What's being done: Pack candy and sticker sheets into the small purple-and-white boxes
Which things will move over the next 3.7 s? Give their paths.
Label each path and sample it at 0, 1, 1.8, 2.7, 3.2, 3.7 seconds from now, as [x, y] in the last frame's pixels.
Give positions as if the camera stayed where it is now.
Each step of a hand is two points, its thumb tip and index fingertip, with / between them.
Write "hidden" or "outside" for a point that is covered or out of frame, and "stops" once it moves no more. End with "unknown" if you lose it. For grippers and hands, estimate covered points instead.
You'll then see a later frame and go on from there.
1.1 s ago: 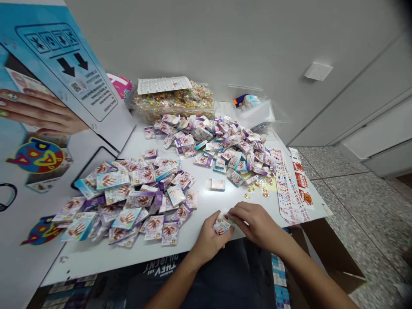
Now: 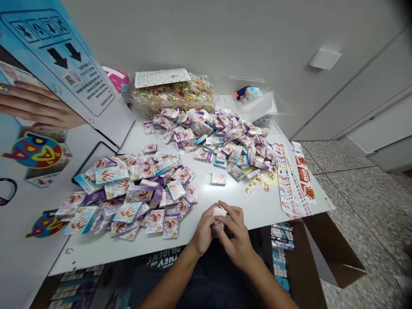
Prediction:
small blue-and-white box: [219, 215] [221, 215] [224, 222] [177, 197] [141, 177] [102, 156]
colorful sticker sheet: hidden hidden hidden hidden [294, 173] [305, 166]
left hand: [219, 215]/[222, 214] [221, 211]/[224, 210] [227, 215]/[227, 210] [186, 205]/[181, 198] unknown
right hand: [219, 225]/[213, 217] [225, 213]/[224, 215] [231, 217]/[230, 217] [264, 198]/[262, 185] [284, 178]/[280, 165] [303, 162]/[302, 164]

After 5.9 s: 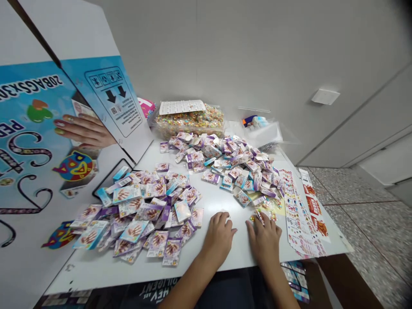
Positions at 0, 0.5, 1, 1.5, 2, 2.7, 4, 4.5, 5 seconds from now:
small blue-and-white box: [230, 218] [236, 233] [230, 229] [232, 235] [228, 230] [227, 231] [226, 233] [228, 235] [228, 238]
colorful sticker sheet: [259, 216] [254, 228] [241, 230] [239, 230] hidden hidden hidden hidden hidden
left hand: [233, 228]/[233, 226] [222, 234]/[232, 226] [230, 229]/[229, 222] [240, 241]/[232, 236] [238, 236]/[230, 235] [238, 240]/[229, 233] [231, 226]/[234, 226] [232, 220]/[232, 225] [233, 222]/[233, 227]
right hand: [251, 222]/[252, 218] [255, 223]/[263, 235] [239, 228]/[238, 226] [244, 224]/[241, 217] [235, 225]/[235, 220] [237, 235]/[232, 229] [232, 237]/[226, 231] [234, 225]/[232, 225] [234, 230]/[234, 233]

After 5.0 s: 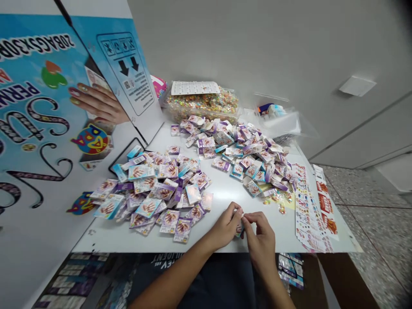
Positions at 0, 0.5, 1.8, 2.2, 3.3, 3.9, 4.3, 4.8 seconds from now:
small blue-and-white box: [239, 225] [240, 226] hidden [147, 165] stops
small blue-and-white box: [252, 187] [252, 187] [252, 187] [252, 187] [252, 187] [252, 187] [252, 185] [245, 193]
colorful sticker sheet: hidden hidden hidden [310, 192] [238, 228] [244, 235] [282, 210] [278, 211]
right hand: [244, 218]/[243, 220] [246, 220]/[243, 224] [274, 220]/[267, 221] [302, 196]/[304, 186] [237, 259]/[236, 232] [253, 238]/[247, 228] [277, 218]/[273, 206] [277, 208]/[272, 210]

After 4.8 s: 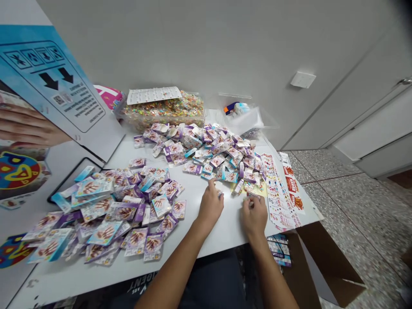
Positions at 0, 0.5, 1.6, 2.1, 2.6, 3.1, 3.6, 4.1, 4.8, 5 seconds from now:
small blue-and-white box: [219, 192] [208, 232] [196, 238] [194, 239] [198, 240] [201, 241] [203, 237] [201, 238] stops
colorful sticker sheet: [250, 202] [219, 223] hidden hidden hidden hidden hidden hidden hidden hidden
left hand: [221, 194]/[217, 181] [219, 241]/[211, 219] [194, 223]/[202, 209] [187, 215]/[205, 210] [196, 220]/[204, 211] [203, 224]/[208, 220] [209, 227]/[209, 222] [204, 222]/[207, 227] [204, 228]/[205, 231] [202, 225]/[202, 220]
right hand: [248, 199]/[246, 202] [216, 220]/[215, 217] [206, 235]/[202, 223] [201, 237]/[197, 233] [203, 230]/[203, 235] [205, 230]/[207, 235] [213, 233]/[209, 233] [208, 227]/[210, 231] [207, 233]/[207, 236] [206, 234]/[204, 231]

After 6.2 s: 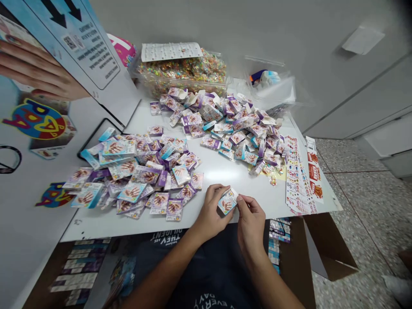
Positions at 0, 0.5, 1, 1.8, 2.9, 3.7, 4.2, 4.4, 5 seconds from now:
small blue-and-white box: [227, 202] [225, 204] [225, 207] [223, 208] [219, 203] [113, 143] [106, 141] stops
colorful sticker sheet: hidden hidden hidden hidden hidden hidden [306, 177] [302, 166] [344, 188]
left hand: [233, 208]/[232, 187] [236, 214]/[234, 195] [236, 222]/[233, 196] [236, 222]/[232, 197] [221, 209]/[227, 189] [130, 147]/[121, 128] unknown
right hand: [238, 197]/[238, 198] [235, 202]/[237, 211] [236, 201]/[236, 212] [233, 201]/[236, 213] [223, 211]/[222, 193] [241, 206]/[238, 204] [299, 176]/[299, 171] [294, 169]/[296, 157] [336, 187]/[334, 184]

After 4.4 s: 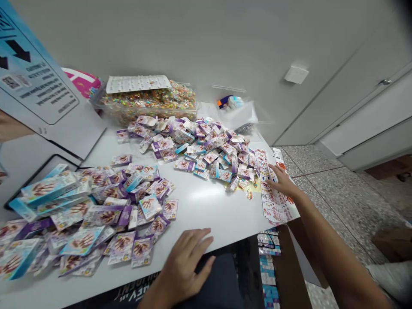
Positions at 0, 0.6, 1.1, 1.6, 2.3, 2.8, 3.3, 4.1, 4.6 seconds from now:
small purple-and-white box: [234, 183] [234, 183] [234, 183] [234, 183] [232, 182] [210, 196] [219, 216] [209, 226] [208, 232]
colorful sticker sheet: [273, 176] [301, 195] [203, 254] [207, 242] [264, 196] [260, 195] [246, 212] hidden hidden
left hand: [205, 252]/[213, 239] [224, 258]/[219, 221] [199, 230]/[205, 236] [210, 234]/[208, 234] [231, 186]/[232, 186] [205, 203]/[207, 196] [226, 216]/[228, 218] [220, 233]/[219, 230] [208, 220]/[213, 230]
right hand: [267, 180]/[267, 168] [296, 195]/[294, 192] [205, 293]/[199, 259] [214, 247]/[212, 233] [260, 202]/[253, 191] [253, 196]/[250, 197] [246, 203]/[246, 198] [215, 231]/[203, 224] [210, 240]/[204, 227]

